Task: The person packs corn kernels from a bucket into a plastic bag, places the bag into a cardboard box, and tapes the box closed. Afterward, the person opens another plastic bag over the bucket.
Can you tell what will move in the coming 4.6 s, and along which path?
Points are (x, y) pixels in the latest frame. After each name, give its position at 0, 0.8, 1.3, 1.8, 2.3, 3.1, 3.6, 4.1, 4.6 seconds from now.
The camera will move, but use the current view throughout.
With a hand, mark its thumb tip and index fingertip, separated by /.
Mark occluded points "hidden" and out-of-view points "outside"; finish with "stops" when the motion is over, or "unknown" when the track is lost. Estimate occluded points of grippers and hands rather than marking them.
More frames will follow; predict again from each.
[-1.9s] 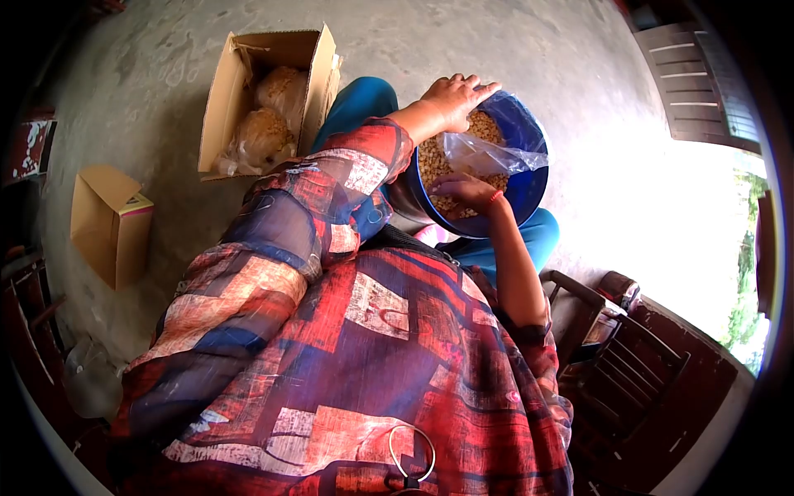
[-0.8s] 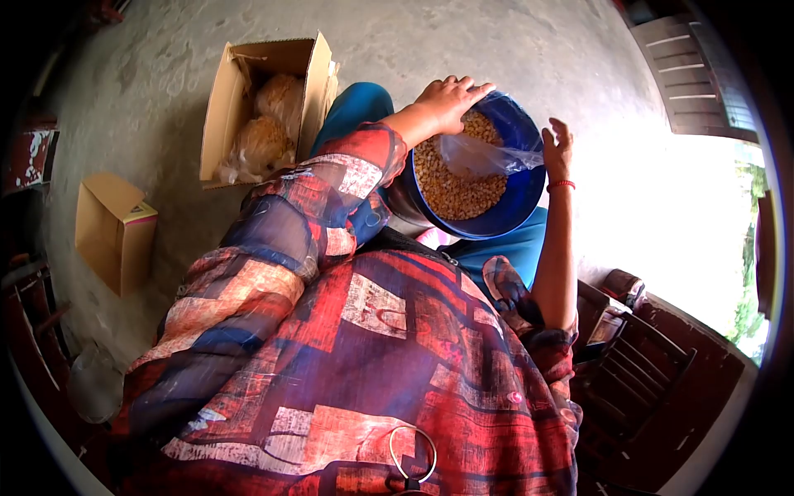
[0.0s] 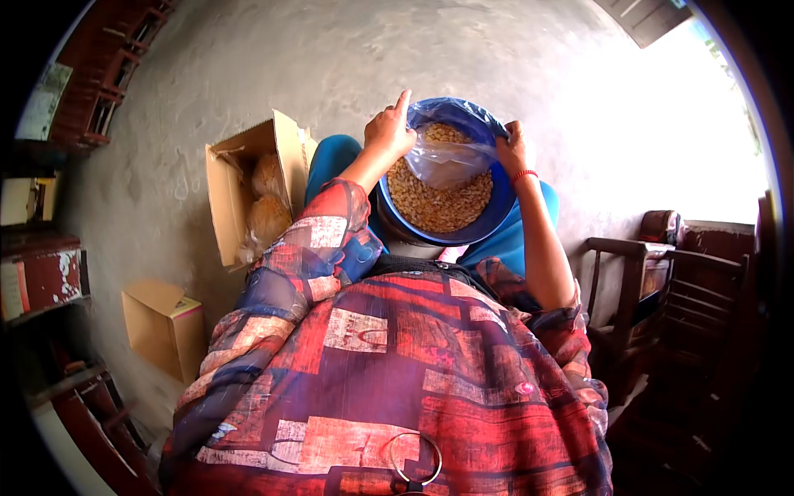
left hand: (410, 131)/(407, 91) (409, 128)/(405, 105) stops

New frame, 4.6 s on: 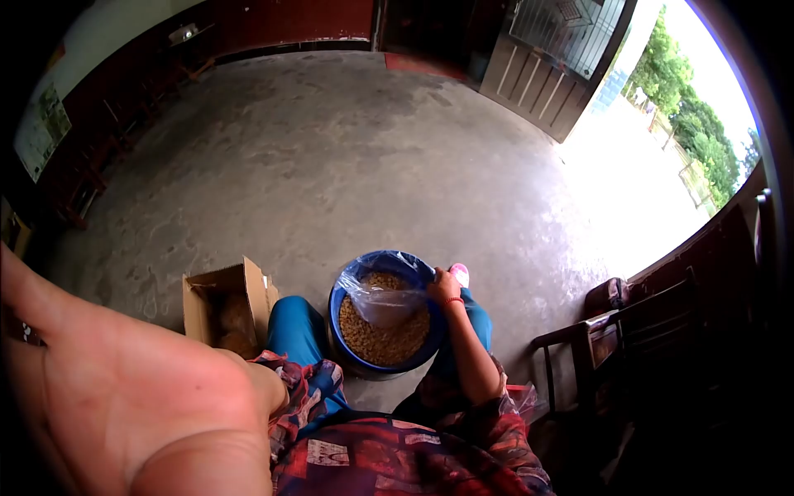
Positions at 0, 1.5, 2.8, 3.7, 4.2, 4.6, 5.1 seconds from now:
left hand: (226, 437)/(117, 479) (334, 267)/(321, 287) (334, 267)/(333, 277) (334, 278)/(336, 275) (334, 275)/(331, 282) (332, 272)/(332, 283) (327, 261)/(334, 264)
right hand: (430, 283)/(433, 276) (429, 281)/(434, 274) (429, 281)/(435, 273) (430, 271)/(433, 264) (429, 270)/(436, 267) stops

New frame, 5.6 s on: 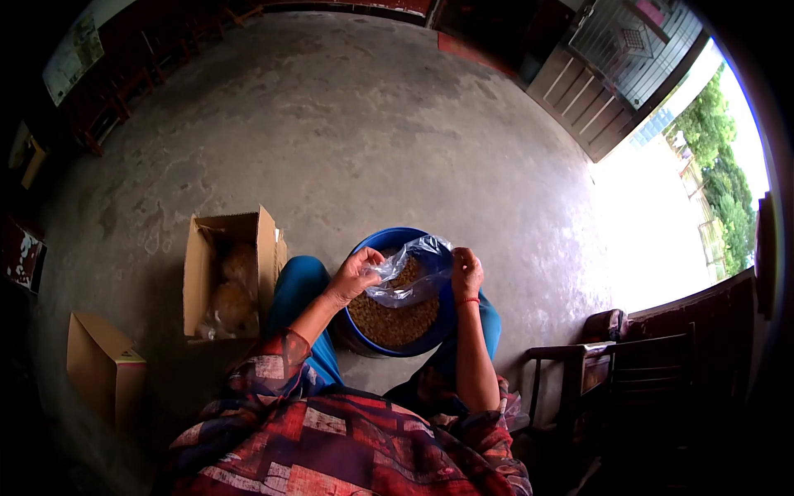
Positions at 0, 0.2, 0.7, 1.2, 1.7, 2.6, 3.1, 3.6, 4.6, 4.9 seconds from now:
clear plastic bag of corn kernels: (407, 275) (409, 276) (410, 276) (406, 272) (405, 273) (404, 274) (404, 288) (392, 298) (400, 337) (409, 343)
left hand: (382, 276)/(382, 261) (385, 282)/(386, 269) (384, 265)/(382, 285) (363, 248)/(368, 265) (373, 255)/(375, 259) (365, 252)/(376, 253) (376, 276)/(380, 273) (404, 318)/(405, 304) (403, 330)/(407, 272) (411, 356)/(417, 315)
right hand: (457, 255)/(457, 253) (466, 255)/(464, 252) (471, 255)/(471, 250) (470, 257)/(469, 251) (470, 257)/(468, 252) (468, 257)/(466, 252) (466, 282)/(464, 272) (383, 344)/(401, 306) (391, 324)/(383, 314) (422, 324)/(411, 315)

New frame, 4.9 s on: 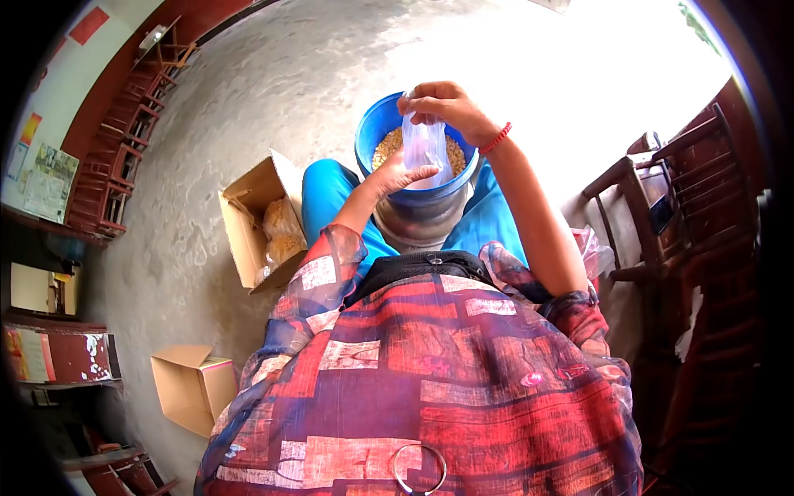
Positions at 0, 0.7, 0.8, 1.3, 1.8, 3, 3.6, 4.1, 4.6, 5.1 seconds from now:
clear plastic bag of corn kernels: (424, 151) (409, 159) (410, 156) (423, 155) (425, 153) (424, 151) (406, 151) (418, 147) (425, 157) (401, 153)
left hand: (439, 173)/(431, 144) (398, 139)/(406, 143) (406, 138)/(414, 139) (446, 168)/(425, 134) (438, 178)/(432, 149) (450, 163)/(448, 137) (433, 177)/(431, 164) (419, 149)/(416, 145) (434, 165)/(430, 144) (419, 159)/(417, 155)
right hand: (409, 103)/(400, 108) (437, 112)/(433, 90) (432, 139)/(431, 118) (423, 166)/(420, 164) (424, 154)/(420, 142) (430, 164)/(422, 153) (410, 149)/(406, 141) (431, 160)/(432, 134) (421, 160)/(417, 151) (397, 144)/(399, 143)

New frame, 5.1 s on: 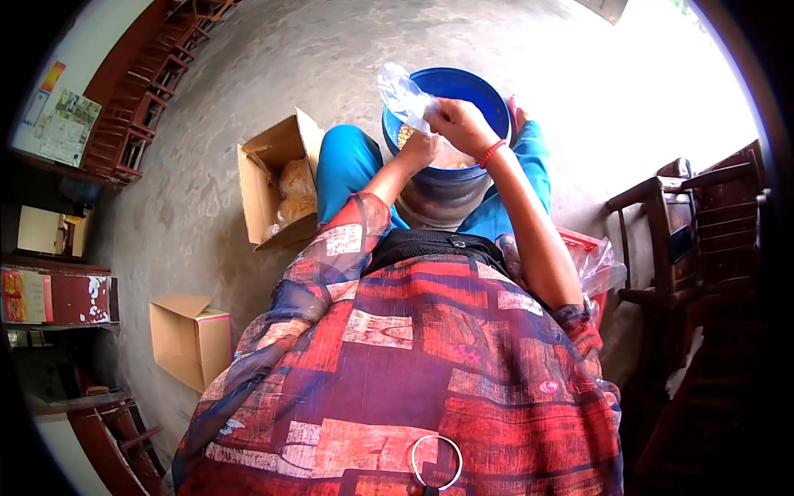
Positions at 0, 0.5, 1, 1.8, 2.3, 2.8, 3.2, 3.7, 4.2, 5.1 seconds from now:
clear plastic bag of corn kernels: (431, 128) (440, 129) (463, 121) (461, 157) (466, 156) (442, 142) (447, 139) (458, 146) (458, 145) (469, 135)
left hand: (448, 138)/(446, 133) (443, 128)/(447, 132) (461, 124)/(463, 119) (449, 143)/(453, 114) (453, 153)/(452, 108) (455, 143)/(451, 140) (450, 142)/(444, 131) (451, 146)/(444, 106) (451, 152)/(449, 139) (443, 132)/(444, 113)
right hand: (427, 117)/(430, 117) (459, 155)/(461, 143) (449, 140)/(454, 129) (450, 165)/(452, 150) (455, 153)/(453, 141) (443, 128)/(433, 119) (462, 116)/(459, 105) (448, 142)/(444, 137) (440, 130)/(433, 118) (457, 166)/(454, 156)

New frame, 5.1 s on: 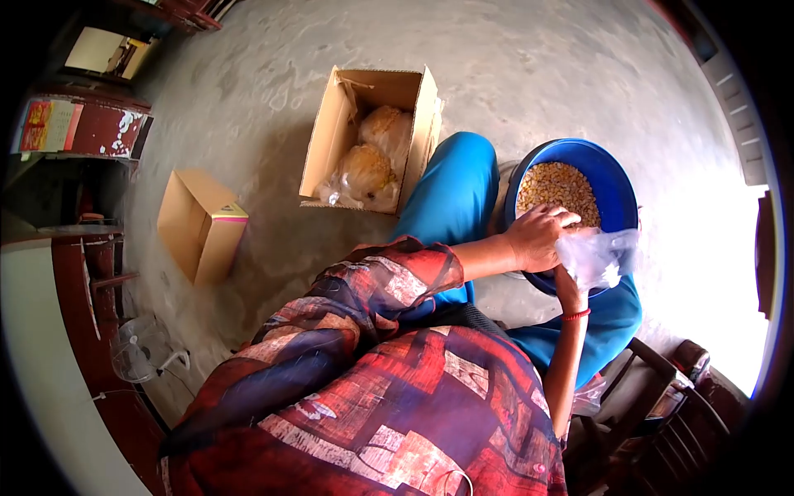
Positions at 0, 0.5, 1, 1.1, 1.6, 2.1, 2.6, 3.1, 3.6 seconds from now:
clear plastic bag of corn kernels: (586, 254) (594, 258) (600, 203) (578, 157) (364, 116) (385, 132) stops
left hand: (570, 250)/(586, 228) (572, 264)/(588, 216) (596, 169)/(605, 166) (562, 115)/(572, 113) (336, 88)/(350, 87) (404, 128)/(406, 128) (379, 127)/(380, 126) (353, 74)/(355, 78) (350, 89)/(350, 93)
right hand: (552, 263)/(557, 251) (585, 253)/(599, 234) (614, 248)/(621, 232) (616, 246)/(621, 229) (580, 257)/(578, 252) (574, 258)/(573, 254) stops

